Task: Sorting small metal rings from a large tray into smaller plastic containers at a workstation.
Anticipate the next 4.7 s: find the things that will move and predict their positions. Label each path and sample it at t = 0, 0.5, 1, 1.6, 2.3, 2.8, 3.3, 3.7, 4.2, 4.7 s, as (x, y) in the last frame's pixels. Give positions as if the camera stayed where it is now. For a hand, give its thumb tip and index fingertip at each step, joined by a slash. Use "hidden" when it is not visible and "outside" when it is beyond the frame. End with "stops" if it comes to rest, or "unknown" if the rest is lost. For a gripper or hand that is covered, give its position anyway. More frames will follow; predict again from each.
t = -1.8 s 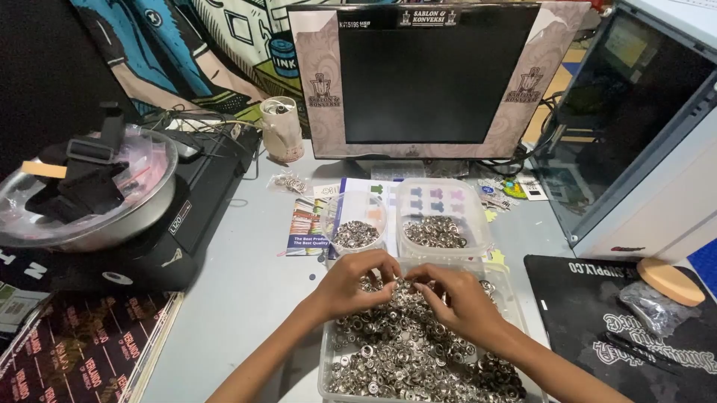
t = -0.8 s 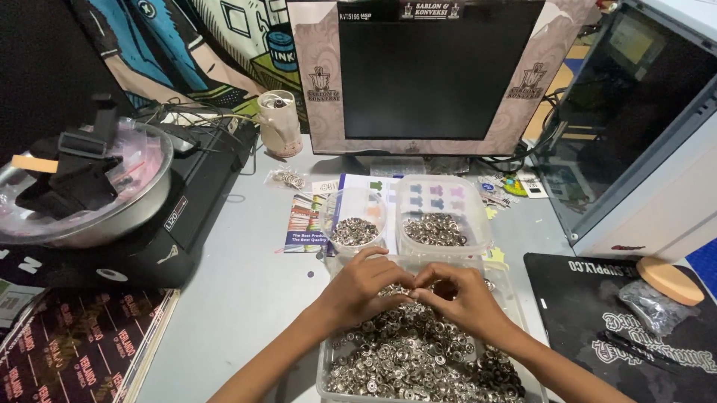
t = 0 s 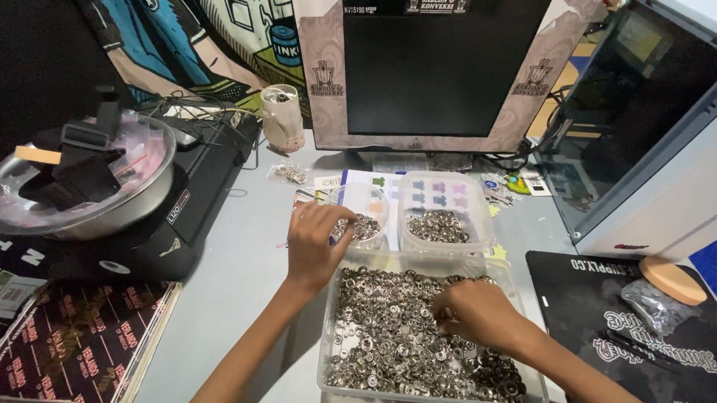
left hand: (353, 226)/(355, 220) (381, 253)/(388, 247) (395, 310)/(400, 284) (409, 367)/(404, 301) (404, 383)/(379, 339) (398, 328)/(405, 295) (400, 319)/(412, 308) (403, 321)/(413, 311) (410, 336)/(422, 330) (408, 333)/(414, 332)
right hand: (442, 331)/(437, 325) (436, 314)/(432, 313) (467, 241)/(456, 219) (437, 348)/(428, 324) (426, 387)/(418, 338) (420, 319)/(412, 295) (451, 329)/(430, 311) (437, 355)/(426, 338) (432, 338)/(415, 324) (432, 341)/(414, 328)

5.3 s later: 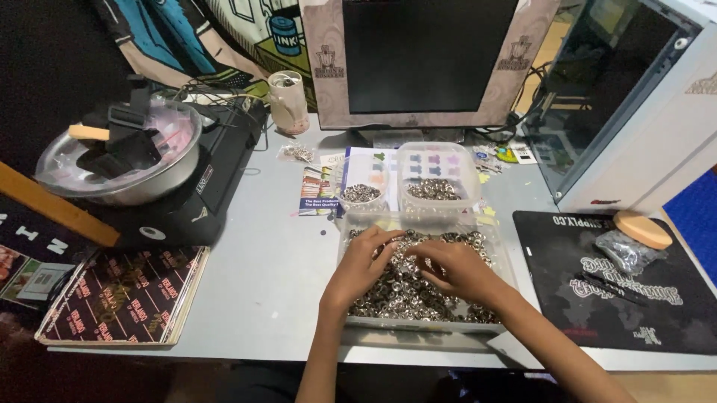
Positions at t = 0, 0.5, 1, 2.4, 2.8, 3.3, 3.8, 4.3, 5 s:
left hand: (395, 242)/(402, 232) (373, 215)/(382, 204) (391, 202)/(403, 193) (406, 212)/(403, 201) (407, 259)/(408, 252) (403, 266)/(413, 254) (409, 273)/(419, 266) (404, 271)/(404, 269) (411, 230)/(411, 228)
right hand: (425, 269)/(407, 254) (421, 280)/(408, 274) (410, 257)/(399, 249) (417, 208)/(409, 199) (447, 183)/(443, 174) (432, 271)/(433, 272) (427, 245)/(428, 250) (443, 187)/(441, 183) (416, 228)/(417, 228)

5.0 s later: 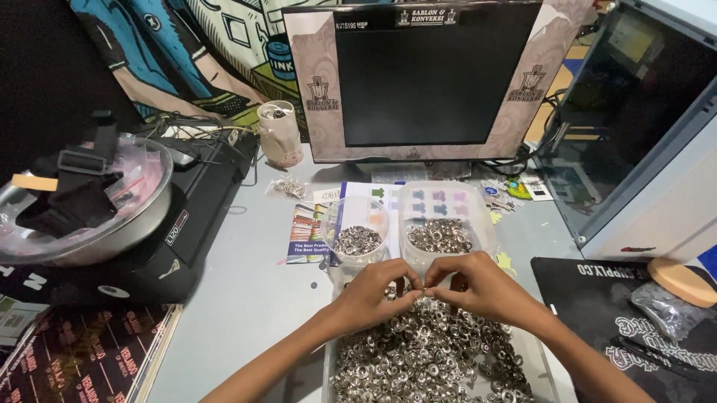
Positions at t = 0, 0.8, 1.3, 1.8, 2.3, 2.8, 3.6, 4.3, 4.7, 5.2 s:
left hand: (420, 295)/(419, 291) (400, 273)/(402, 268) (374, 256)/(374, 240) (397, 379)/(399, 326) (382, 295)/(397, 288) (397, 302)/(399, 297) (408, 297)/(408, 289) (410, 300)/(410, 296) (388, 258)/(384, 258) (415, 301)/(415, 290)
right hand: (426, 294)/(428, 294) (427, 295)/(423, 281) (432, 384)/(399, 382) (465, 332)/(466, 329) (433, 340)/(426, 330) (437, 306)/(429, 305) (420, 298)/(410, 287) (422, 300)/(415, 293) (423, 314)/(425, 309) (428, 286)/(419, 282)

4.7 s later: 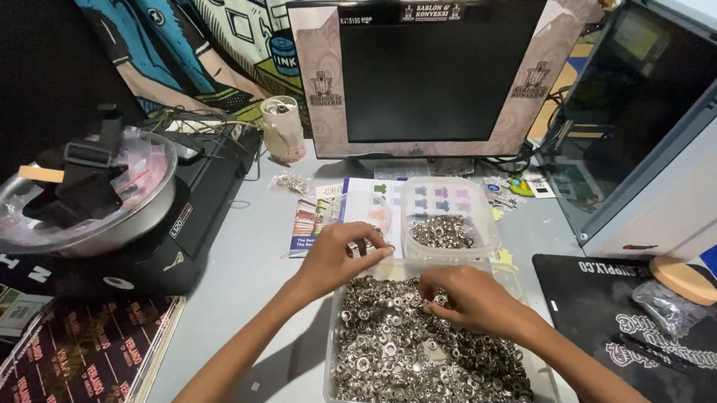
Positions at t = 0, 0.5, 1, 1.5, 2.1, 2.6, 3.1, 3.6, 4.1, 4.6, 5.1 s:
square clear plastic container of metal rings: (448, 222) (448, 222) (448, 222) (455, 211) (448, 270) (463, 299) (467, 308) (468, 307) (467, 312) (467, 314) (465, 307)
left hand: (390, 253)/(387, 253) (417, 296)/(418, 286) (409, 292)/(417, 275) (423, 287)/(396, 226) (415, 328)/(389, 270) (420, 343)/(412, 304) (420, 355)/(417, 250) (422, 351)/(422, 295) (425, 360)/(419, 287) (424, 359)/(419, 292) (423, 354)/(418, 289)
right hand: (424, 310)/(427, 304) (430, 282)/(421, 277) (477, 225)/(472, 215) (513, 217)/(494, 192) (500, 281)/(490, 259) (451, 314)/(442, 303) (488, 293)/(468, 282) (478, 313)/(466, 302) (487, 297)/(464, 294) (485, 293)/(467, 287) (456, 345)/(450, 327)

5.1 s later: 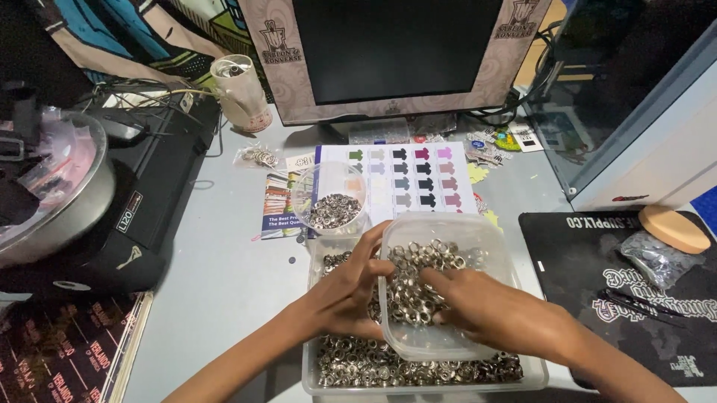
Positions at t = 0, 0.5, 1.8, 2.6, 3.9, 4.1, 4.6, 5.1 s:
square clear plastic container of metal rings: (446, 285) (446, 290) (448, 299) stops
right hand: (439, 322)/(431, 304) (449, 271)/(418, 259) (481, 280)/(430, 275) (421, 298)/(398, 287) (410, 352)/(406, 356) (407, 354)/(406, 352) (416, 364)/(420, 357) (455, 339)/(435, 344)

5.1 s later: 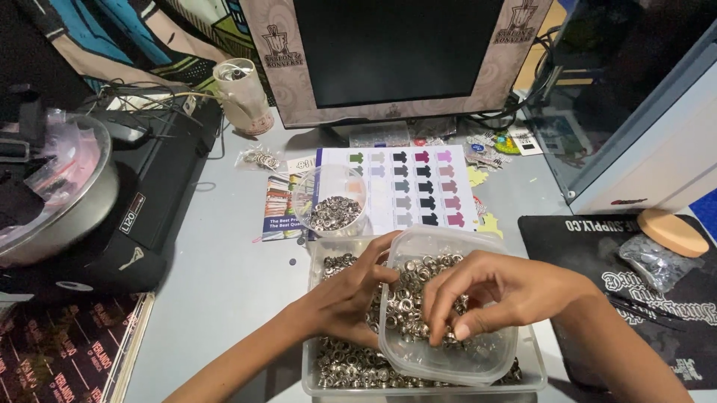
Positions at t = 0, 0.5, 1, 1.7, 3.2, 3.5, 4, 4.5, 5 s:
square clear plastic container of metal rings: (448, 305) (449, 303) (441, 278) (474, 173) (424, 185) stops
left hand: (401, 351)/(396, 264) (397, 340)/(392, 282) (398, 335)/(379, 258) (393, 280)/(356, 235) (400, 303)/(400, 298) (391, 261)/(389, 244) (392, 264)/(384, 247) (395, 330)/(409, 304) (364, 290)/(377, 295)
right hand: (453, 340)/(434, 344) (466, 280)/(450, 263) (475, 369)/(464, 321) (506, 221)/(496, 207) (433, 234)/(428, 211) (400, 239)/(389, 236) (399, 259)/(392, 252) (420, 219)/(420, 183) (407, 290)/(412, 286)

